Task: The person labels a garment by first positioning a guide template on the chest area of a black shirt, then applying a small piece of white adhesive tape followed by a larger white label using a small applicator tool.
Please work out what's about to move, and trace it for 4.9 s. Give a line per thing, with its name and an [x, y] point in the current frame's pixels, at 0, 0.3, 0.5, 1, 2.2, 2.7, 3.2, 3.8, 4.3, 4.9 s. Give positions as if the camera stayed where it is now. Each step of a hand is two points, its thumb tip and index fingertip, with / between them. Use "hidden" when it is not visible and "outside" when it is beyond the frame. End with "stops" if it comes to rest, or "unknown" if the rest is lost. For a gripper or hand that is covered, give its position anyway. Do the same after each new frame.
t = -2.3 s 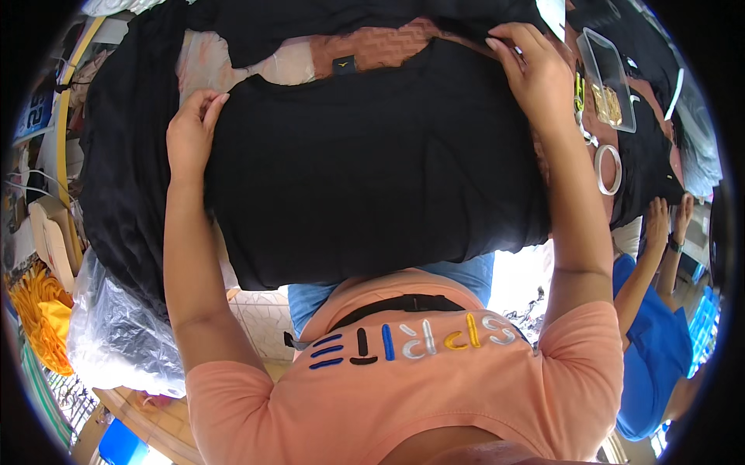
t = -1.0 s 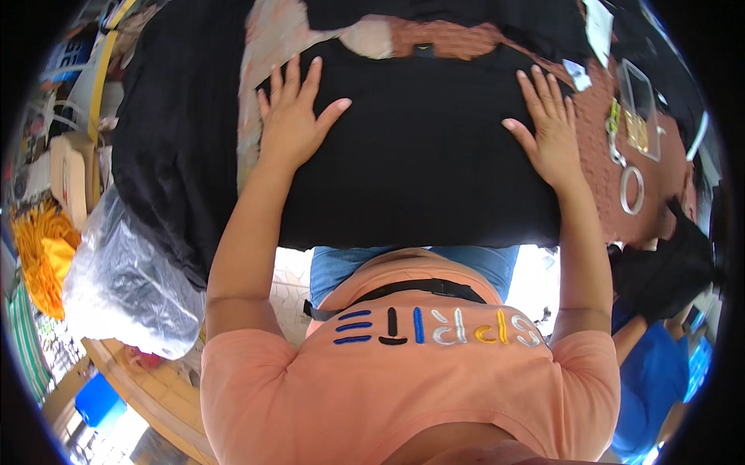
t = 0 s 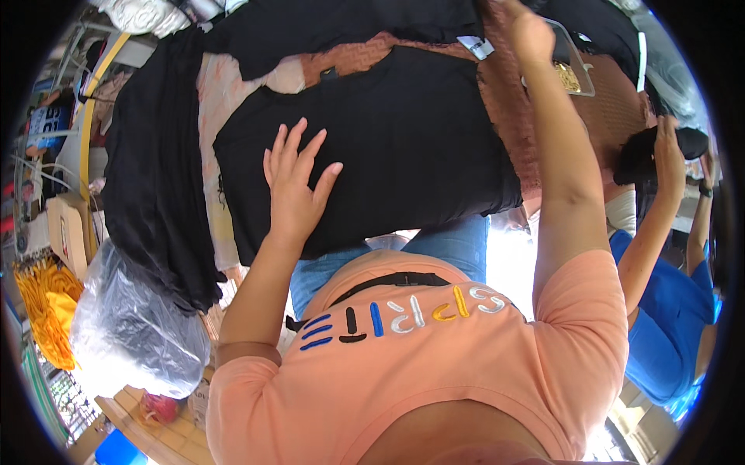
white paper guide template: [446, 65] [444, 91] [366, 154] [363, 153] [371, 144] [402, 136] [398, 135] [394, 131] [391, 127] [388, 126]
left hand: [334, 167]/[321, 135] [328, 165]/[311, 134] [367, 192]/[343, 147] [374, 205]/[339, 156] [330, 108]/[323, 94] [396, 166]/[381, 123] [404, 222]/[397, 185] [399, 214]/[393, 179] [394, 210]/[389, 175] [392, 210]/[386, 176]
right hand: [510, 14]/[510, 9] [496, 150]/[484, 132] [425, 230]/[421, 196] [372, 165]/[380, 110] [369, 156]/[378, 104] [417, 112]/[419, 93] [407, 110]/[402, 90] [398, 103]/[395, 82] [396, 100]/[391, 78] unknown

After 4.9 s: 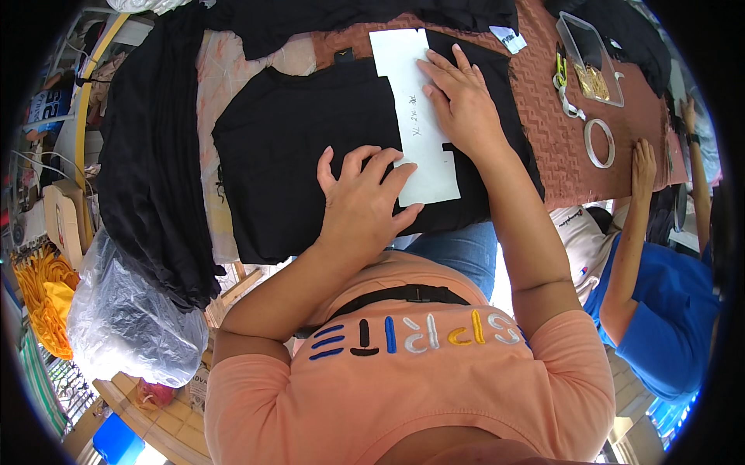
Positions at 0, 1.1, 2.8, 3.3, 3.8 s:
white paper guide template: [414, 116] [413, 117] [417, 115] [420, 127] [421, 140]
left hand: [412, 209]/[410, 173] [407, 209]/[407, 174] [426, 157]/[419, 86] [422, 153]/[418, 82] unknown

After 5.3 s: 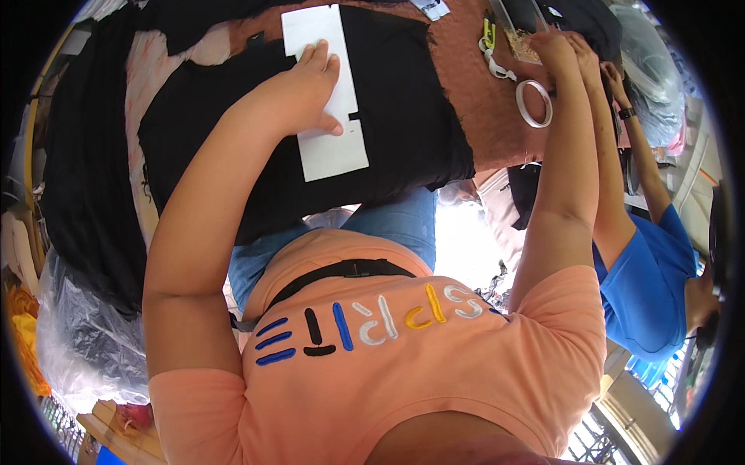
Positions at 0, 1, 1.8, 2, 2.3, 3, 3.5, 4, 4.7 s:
white paper guide template: [327, 91] [327, 91] [327, 91] [327, 91] [327, 91] [327, 91] [327, 91] [327, 91] [319, 73]
small gold metal tag: hidden [355, 130] [356, 119] [355, 117] [357, 116] [354, 116] [355, 117] [354, 118] hidden
right hand: [529, 41]/[532, 39] [379, 117]/[381, 105] [372, 116]/[375, 111] [372, 112]/[374, 107] [377, 110]/[378, 104] [372, 113]/[374, 108] [377, 111]/[378, 104] [374, 115]/[374, 107] [356, 137]/[353, 126]

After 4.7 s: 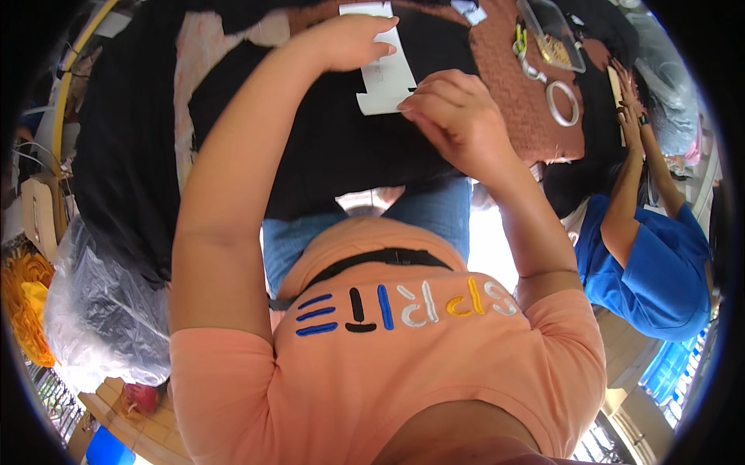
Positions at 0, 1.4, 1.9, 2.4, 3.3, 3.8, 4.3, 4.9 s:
left hand: [388, 53]/[389, 24] [352, 136]/[365, 128] [351, 136]/[363, 127] [361, 147]/[374, 139] [379, 399]/[446, 396] [368, 403]/[442, 402] [355, 405]/[397, 409] [379, 391]/[432, 390]
right hand: [418, 113]/[418, 102] [418, 102]/[420, 94] [417, 103]/[419, 94] [431, 96]/[433, 87] [426, 104]/[427, 94] [425, 103]/[427, 95] unknown

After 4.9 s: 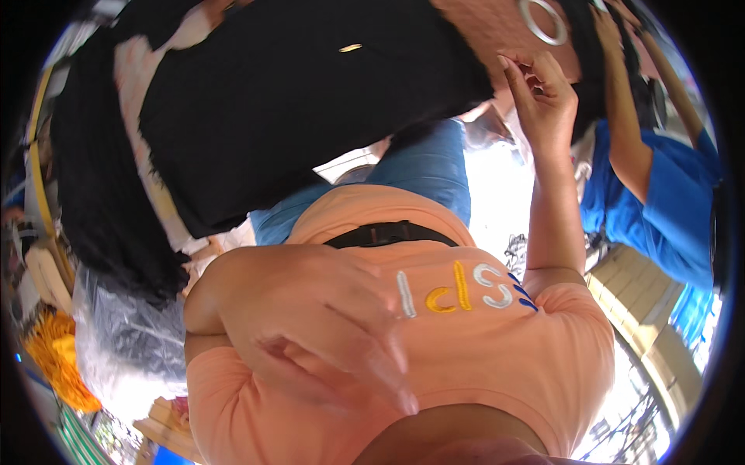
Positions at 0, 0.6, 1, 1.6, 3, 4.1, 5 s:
strip of white tape: hidden [558, 89] [486, 158] [326, 72] [344, 31] [342, 46] [332, 37]
left hand: [341, 400]/[397, 401] [422, 393]/[470, 367] [449, 164]/[451, 114] [339, 63]/[339, 59] [348, 29]/[341, 27] [303, 67]/[349, 46] [240, 53]/[237, 17]
right hand: [500, 64]/[504, 56] [562, 87]/[563, 81] [488, 134]/[484, 124] [362, 106]/[357, 86] [372, 59]/[374, 52] [367, 62]/[363, 56] outside

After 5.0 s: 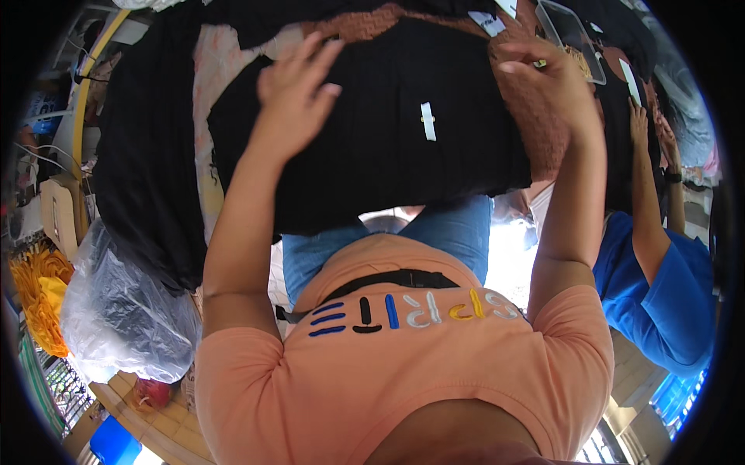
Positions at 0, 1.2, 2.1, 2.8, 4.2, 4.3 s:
black shirt: [367, 128] [373, 130] [382, 151] [382, 151] [366, 127] [367, 128]
strip of white tape: [427, 121] [427, 121] [430, 112] [420, 105] stops
left hand: [328, 90]/[335, 55] [295, 66]/[296, 47] [389, 134]/[419, 114] [389, 135]/[412, 115] [391, 57]/[373, 41] [390, 56]/[377, 42]
right hand: [507, 62]/[504, 50] [476, 59]/[479, 52] [426, 133]/[430, 124] [563, 168]/[565, 171] [515, 48]/[508, 39] [505, 47]/[498, 39]

